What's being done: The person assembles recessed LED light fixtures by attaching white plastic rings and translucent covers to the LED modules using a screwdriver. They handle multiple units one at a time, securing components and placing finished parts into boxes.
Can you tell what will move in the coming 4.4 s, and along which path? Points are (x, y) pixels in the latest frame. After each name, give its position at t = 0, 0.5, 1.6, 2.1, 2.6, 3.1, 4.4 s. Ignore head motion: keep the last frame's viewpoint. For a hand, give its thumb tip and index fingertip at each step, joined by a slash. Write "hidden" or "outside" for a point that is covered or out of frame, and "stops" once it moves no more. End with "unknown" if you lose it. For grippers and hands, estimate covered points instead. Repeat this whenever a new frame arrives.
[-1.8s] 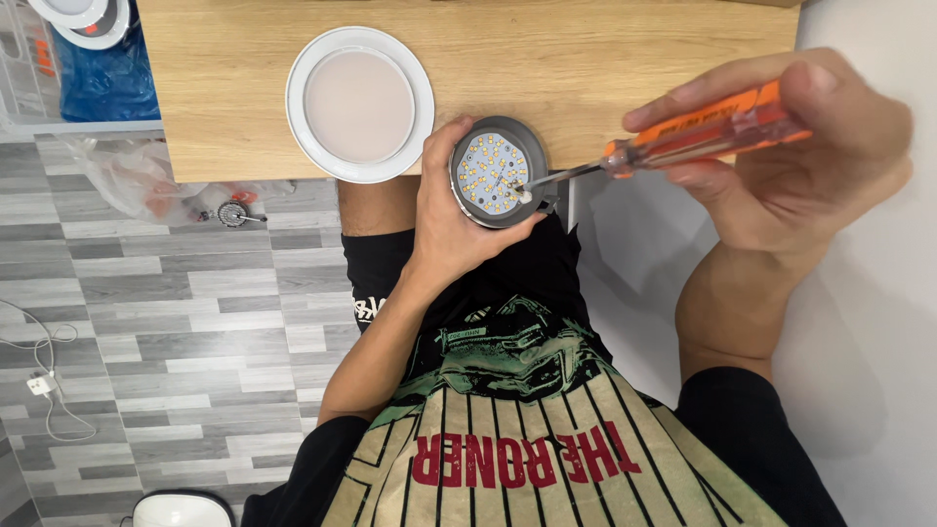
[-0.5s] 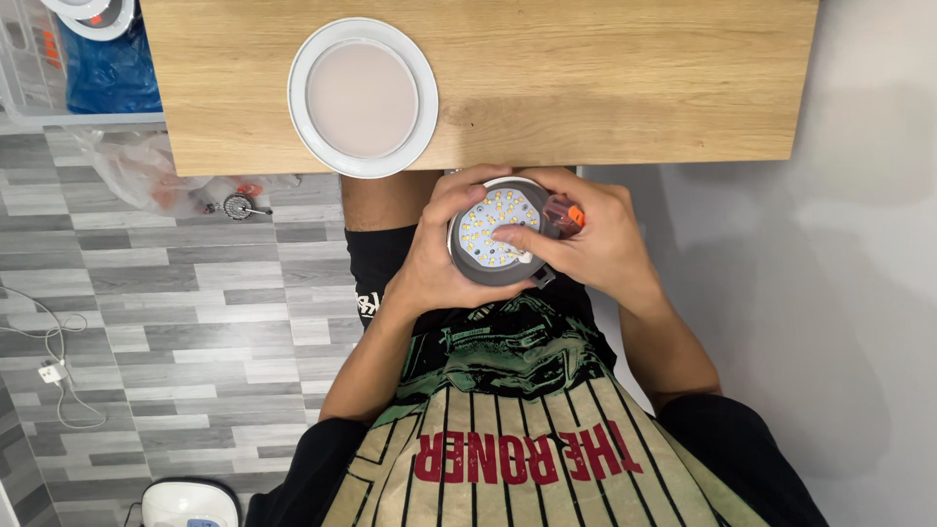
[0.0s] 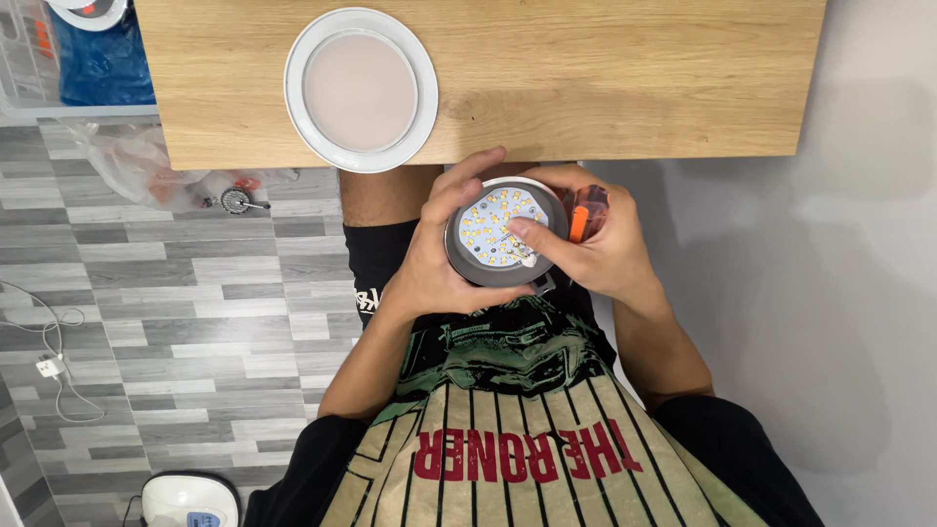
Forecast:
orange-handled screwdriver: (586, 217) (588, 235) (600, 240) (617, 252) (637, 231) (639, 215) (621, 188)
left hand: (541, 296)/(484, 191) (480, 243)/(476, 172) (492, 244)/(473, 162) (484, 247)/(471, 221) (437, 228)/(460, 201) (424, 220)/(465, 199) (413, 224)/(448, 196)
right hand: (518, 231)/(524, 184) (523, 236)/(520, 177) (540, 235)/(542, 197) (544, 265)/(553, 221) (580, 267)/(578, 219) (602, 245)/(593, 217) (581, 205)/(578, 193)

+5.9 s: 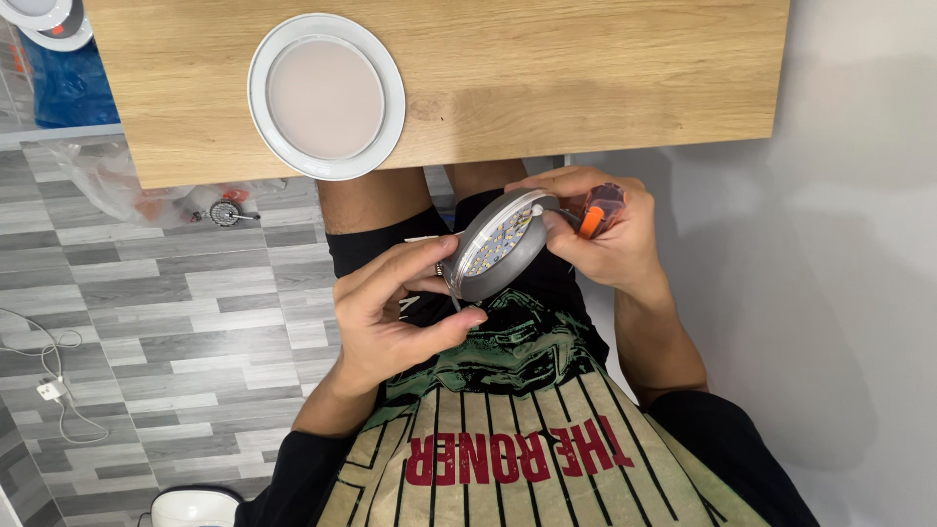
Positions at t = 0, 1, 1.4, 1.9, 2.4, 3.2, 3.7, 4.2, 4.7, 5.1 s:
orange-handled screwdriver: (597, 214) (602, 219) (621, 260) (613, 298) (601, 319) (618, 127) (598, 97) (586, 81) (572, 86) (571, 92)
large gray LED module with white connector: (499, 244) (505, 247) (512, 266) (494, 258) (481, 260) hidden hidden hidden hidden hidden
large white plastic ring: (326, 97) (326, 97) (326, 97) (326, 97) (326, 97) (326, 97) (326, 97) (326, 97) (327, 99) (341, 113)
translucent diffuser disc: (325, 98) (325, 98) (325, 98) (325, 98) (325, 98) (325, 98) (325, 98) (325, 98) (333, 99) (336, 120)
left hand: (484, 321)/(450, 249) (492, 324)/(461, 262) (463, 304)/(481, 312) (448, 282)/(459, 304) (474, 335)/(419, 283) unknown
right hand: (541, 224)/(535, 200) (538, 223)/(533, 193) (541, 259)/(552, 237) (560, 275)/(558, 275) (538, 307)/(528, 310) (510, 133)/(545, 122) (491, 142)/(556, 123) (487, 133)/(530, 89) (482, 130)/(519, 90) (485, 145)/(511, 87)

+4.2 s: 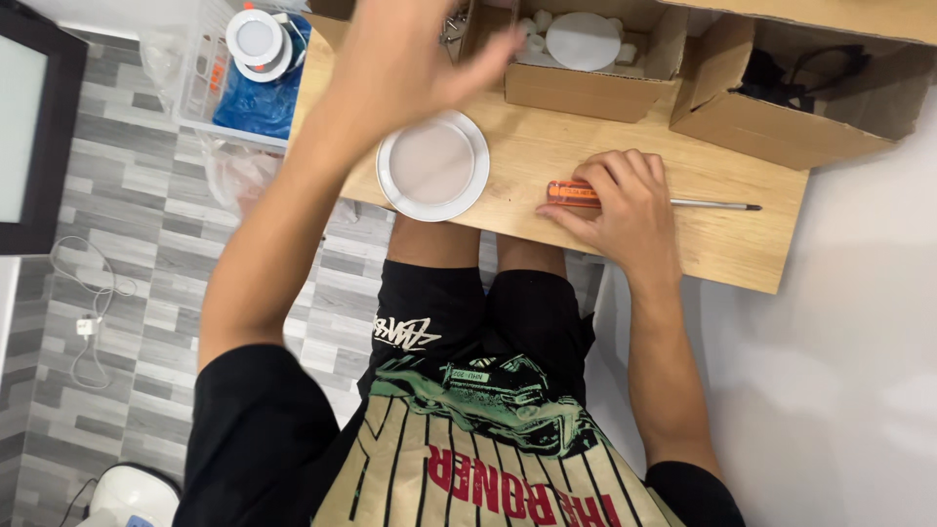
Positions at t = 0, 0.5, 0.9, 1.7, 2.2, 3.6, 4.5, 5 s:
large white plastic ring: (433, 165) (434, 161) (442, 171) (576, 156) (717, 168) outside outside outside
translucent diffuser disc: (432, 164) (438, 162) (438, 174) (476, 189) (587, 37) outside stops
left hand: (510, 89)/(502, 47) (469, 206)/(469, 152) (420, 183)/(446, 122) (490, 207)/(511, 141) (581, 44)/outside outside outside outside
right hand: (541, 214)/(581, 192) (538, 210)/(572, 191) (537, 218)/(567, 185) (585, 220)/(585, 187) (743, 251)/(740, 202) outside outside outside

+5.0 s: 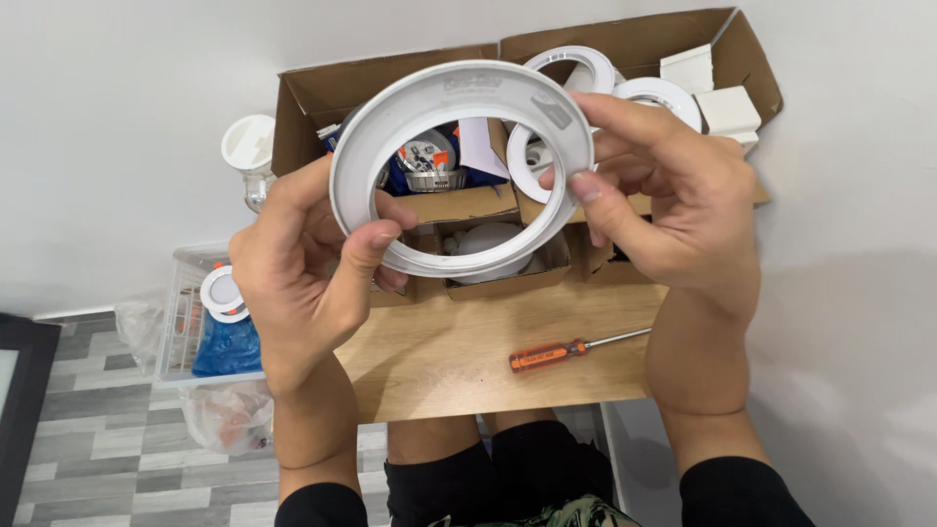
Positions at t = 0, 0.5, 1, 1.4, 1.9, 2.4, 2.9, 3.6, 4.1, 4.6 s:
large white plastic ring: (461, 168) (487, 207) (477, 179) (490, 216) (458, 194) (461, 126) (506, 161) (607, 48) (586, 79) (562, 96)
left hand: (386, 224)/(362, 179) (406, 215)/(376, 198) (380, 206)/(358, 212) (385, 220)/(306, 182) (385, 199)/(356, 216) (397, 212)/(342, 154) (402, 204)/(373, 177) (423, 199)/(404, 203) (422, 203)/(401, 205) (501, 254)/(469, 193)
right hand: (582, 177)/(582, 105) (582, 160)/(588, 161) (584, 138)/(593, 152) (579, 173)/(605, 154) (571, 150)/(579, 160) (544, 189)/(552, 151) (603, 129)/(595, 118) (675, 58)/(662, 56) (647, 125)/(625, 111) (601, 105)/(599, 81)

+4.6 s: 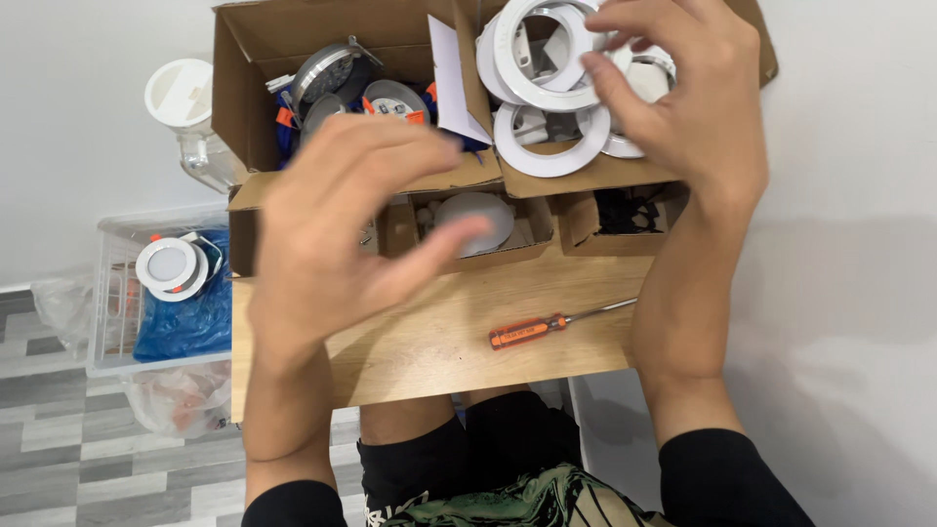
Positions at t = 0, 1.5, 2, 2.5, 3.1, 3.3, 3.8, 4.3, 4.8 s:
large white plastic ring: (553, 51) hidden hidden hidden hidden hidden (710, 28) stops
small LED module with orange clips: (173, 269) hidden hidden (179, 252) (54, 255) (10, 335) (643, 290) (688, 193) (659, 125)
small white ring with translucent cover: (167, 263) (167, 263) (171, 249) (172, 257) (9, 271) outside (492, 279) (513, 200) (420, 106)
right hand: (599, 63)/(599, 36) (364, 441)/(305, 403) (339, 438)/(304, 408) (335, 403)/(300, 403) (309, 474)/(282, 434) (338, 449)/(301, 382) (610, 326)/(543, 130) (580, 201)/(544, 109) (610, 118)/(567, 44)

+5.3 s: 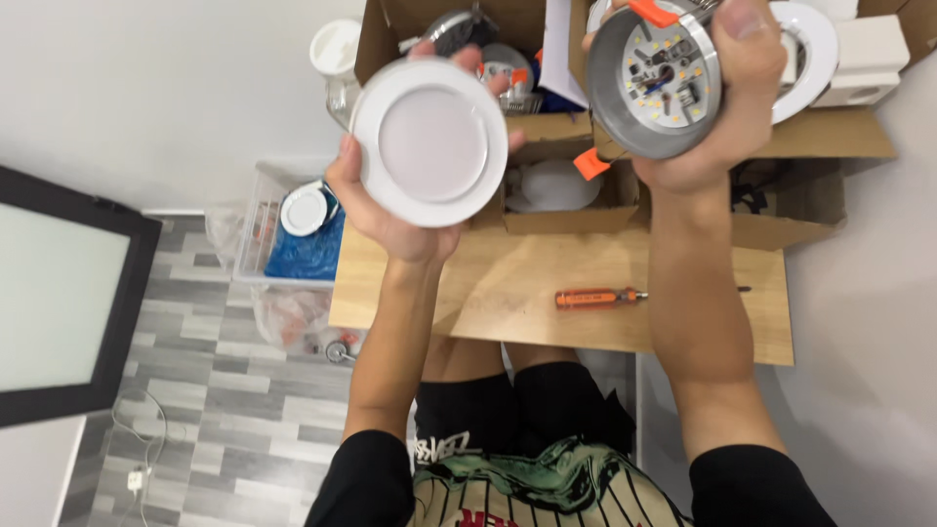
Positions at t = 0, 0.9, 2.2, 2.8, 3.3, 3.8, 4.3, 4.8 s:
orange-handled screwdriver: (618, 296) (618, 296) (615, 298) (732, 340) (674, 334) (683, 326) (652, 349) (641, 390)
small LED module with orange clips: (659, 79) (605, 349) (523, 343) (535, 337) stops
small white ring with translucent cover: (430, 142) (446, 286) stops
left hand: (351, 150)/(429, 58) (377, 285)/(385, 252) (558, 378)/(512, 318) (567, 362)/(523, 314) stops
right hand: (716, 43)/(674, 78) (634, 319)/(581, 324) (576, 316)/(576, 278) (810, 374)/(755, 322) (702, 352)/(721, 313) (724, 343)/(767, 306) (654, 358)/(685, 329) (700, 412)/(637, 395)

